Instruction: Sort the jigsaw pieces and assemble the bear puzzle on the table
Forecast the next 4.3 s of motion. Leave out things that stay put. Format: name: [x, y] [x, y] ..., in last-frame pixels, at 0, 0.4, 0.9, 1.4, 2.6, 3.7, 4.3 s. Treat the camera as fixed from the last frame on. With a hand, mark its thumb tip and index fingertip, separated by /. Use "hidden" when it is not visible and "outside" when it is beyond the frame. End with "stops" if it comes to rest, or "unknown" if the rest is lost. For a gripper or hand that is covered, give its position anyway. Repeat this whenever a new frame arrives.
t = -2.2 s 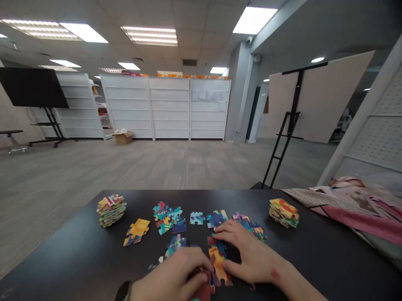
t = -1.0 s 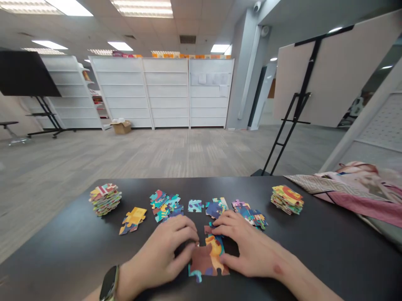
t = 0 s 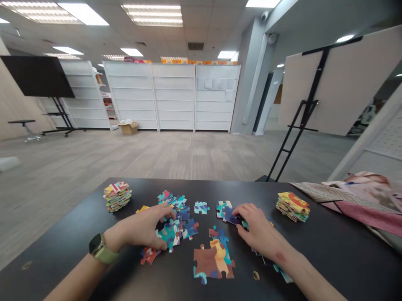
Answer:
navy puzzle piece with bear ears: [190, 228] [190, 228] [190, 229] [200, 235] [201, 226] stops
left hand: [163, 247]/[175, 222] [160, 245]/[172, 225] [177, 241]/[178, 230] [198, 245]/[205, 231] [175, 224]/[185, 207] [150, 200]/[152, 202] [143, 225]/[145, 212]
right hand: [243, 224]/[234, 220] [241, 225]/[231, 220] [241, 225]/[232, 219] [229, 237]/[220, 228] [226, 256]/[214, 243] [259, 196]/[250, 201] [284, 188]/[265, 193]

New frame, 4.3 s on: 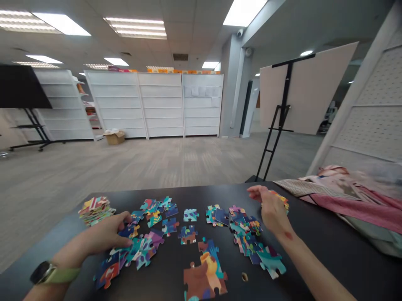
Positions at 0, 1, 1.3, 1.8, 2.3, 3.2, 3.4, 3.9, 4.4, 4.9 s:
brown bear face puzzle piece: hidden hidden [242, 220] [244, 228] [246, 232] [208, 250] [203, 252] [194, 254] stops
light teal puzzle piece: hidden [241, 221] [250, 228] [258, 240] stops
left hand: [129, 242]/[132, 227] [138, 232]/[135, 229] [142, 231]/[140, 230] [147, 229]/[149, 225] [179, 243]/[186, 248] [199, 278]/[195, 255] [200, 263]/[193, 250] [188, 245]/[196, 243] [179, 238]/[188, 235] [184, 237]/[191, 234]
right hand: [264, 187]/[249, 193] [241, 223]/[245, 218] [252, 218]/[246, 211] [245, 220]/[248, 221] [245, 224]/[245, 224] [201, 244]/[208, 239] [201, 238]/[211, 242] [211, 254]/[204, 253] [212, 268]/[204, 266] [211, 273]/[199, 265]

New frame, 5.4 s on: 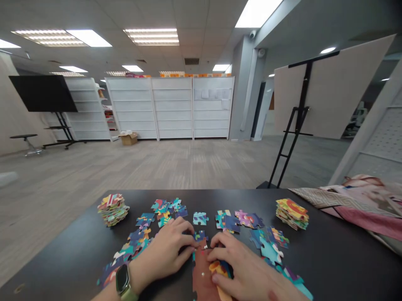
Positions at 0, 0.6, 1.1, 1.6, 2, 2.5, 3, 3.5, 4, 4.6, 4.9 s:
navy puzzle piece with bear ears: [200, 239] [194, 237] [195, 251] stops
dark blue puzzle piece with yellow edge: [145, 220] [145, 220] [145, 220] [145, 220] [146, 220] [207, 262] [215, 247] [213, 250] [209, 253] stops
yellow beehive puzzle piece: hidden hidden hidden hidden [144, 236] [144, 236] [144, 236] [144, 236] [146, 237] [212, 256] [211, 237]
left hand: [193, 248]/[198, 252] [201, 265]/[199, 257] [199, 269]/[200, 256] [131, 248]/[138, 229] [137, 219]/[145, 219] [209, 251]/[208, 250] [204, 279]/[217, 264] [203, 288]/[217, 267] [137, 239]/[139, 230] [207, 253]/[209, 253] [183, 229]/[188, 228]
right hand: [218, 278]/[207, 269] [211, 284]/[200, 247] [208, 280]/[200, 247] [215, 283]/[201, 252] [219, 284]/[202, 253] [212, 255]/[204, 236] [221, 245]/[220, 241] [217, 251]/[215, 247] [220, 255]/[215, 251] [214, 247]/[205, 234] [214, 231]/[211, 227]

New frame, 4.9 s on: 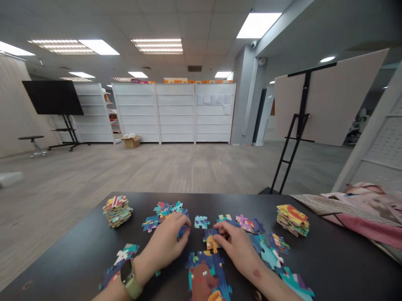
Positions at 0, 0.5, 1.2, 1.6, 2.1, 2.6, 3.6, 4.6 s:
blue puzzle piece with red flower: [110, 277] [110, 277] [110, 277] [112, 286] [182, 282] [180, 289] [184, 282] [184, 282]
blue puzzle piece with red tab: [181, 230] [181, 230] [181, 230] [181, 230] [181, 230] [181, 230] [181, 230] [181, 239]
left hand: [185, 232]/[189, 231] [187, 235]/[192, 235] [141, 239]/[141, 232] outside/[110, 278] [190, 285]/[184, 273] [179, 289]/[177, 285] [168, 254]/[168, 236] [178, 248]/[187, 239]
right hand: [215, 235]/[212, 231] [211, 238]/[209, 234] [208, 257]/[207, 245] [210, 257]/[207, 245] [215, 256]/[219, 252] [215, 258]/[219, 253] [214, 252]/[217, 250] [217, 253]/[216, 250]

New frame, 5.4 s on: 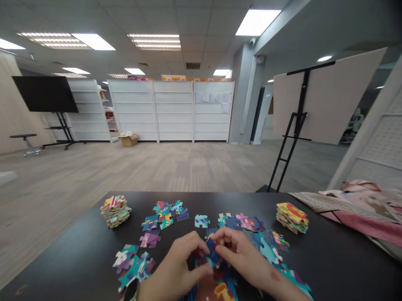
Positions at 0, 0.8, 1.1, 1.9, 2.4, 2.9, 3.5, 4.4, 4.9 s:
blue puzzle piece with red tab: [212, 251] [222, 255] [222, 254] [222, 256] [225, 274] [225, 276] stops
plain navy puzzle piece with teal tab: hidden [233, 225] [233, 225] [233, 225] [233, 225] [233, 225] [233, 225] [233, 225] [241, 252]
left hand: [212, 272]/[209, 260] outside/[206, 278] outside/[206, 279] outside/[206, 277] outside/[204, 276] outside/[205, 275] outside/[206, 275] outside/[215, 278] outside/[215, 278]
right hand: [213, 247]/[212, 246] [221, 245]/[215, 243] [218, 247]/[216, 245] [230, 265]/[220, 252] [238, 292]/[225, 275] [238, 295]/[226, 281] [239, 258]/[224, 254] [259, 234]/[243, 223] [257, 244]/[241, 253]

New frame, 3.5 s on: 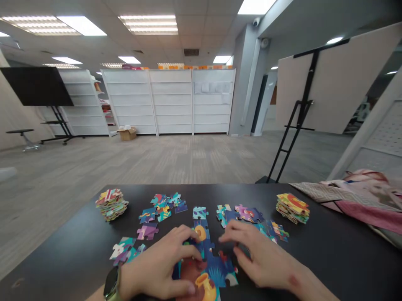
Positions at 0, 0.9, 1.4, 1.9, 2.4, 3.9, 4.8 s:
plain navy puzzle piece with teal tab: [232, 216] [232, 216] [239, 243] [243, 237] stops
left hand: [196, 300]/[202, 266] outside/[212, 270] outside/[212, 269] [191, 299]/[208, 264] [145, 211]/[161, 205] [167, 225]/[175, 216] [161, 211]/[164, 210]
right hand: [237, 250]/[222, 245] [258, 225]/[242, 215] [256, 235]/[239, 243] [233, 242]/[228, 213] [242, 228]/[239, 229] stops

